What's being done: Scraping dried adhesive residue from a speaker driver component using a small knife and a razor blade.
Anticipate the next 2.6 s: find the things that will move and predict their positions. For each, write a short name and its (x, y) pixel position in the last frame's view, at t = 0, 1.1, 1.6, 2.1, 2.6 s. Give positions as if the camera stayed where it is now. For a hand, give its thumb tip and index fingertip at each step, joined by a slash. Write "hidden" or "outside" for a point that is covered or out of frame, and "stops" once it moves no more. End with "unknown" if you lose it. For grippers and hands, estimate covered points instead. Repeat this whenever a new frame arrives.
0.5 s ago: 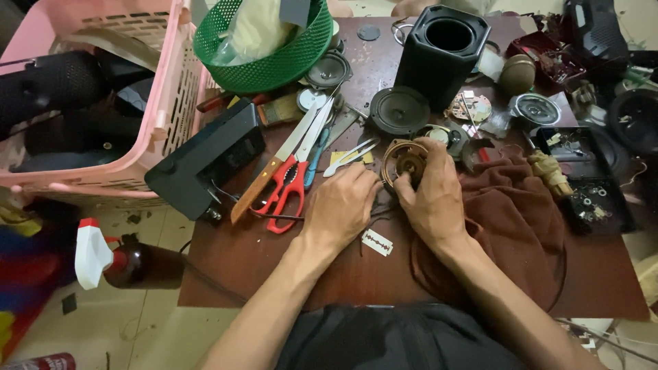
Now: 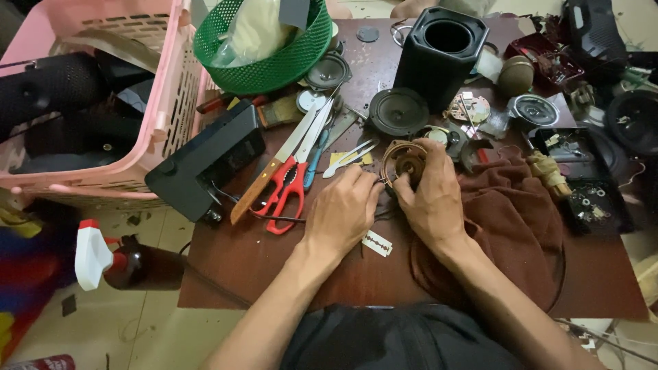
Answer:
left hand: (381, 188)/(375, 183) (381, 195)/(374, 201) (380, 188)/(377, 189) stops

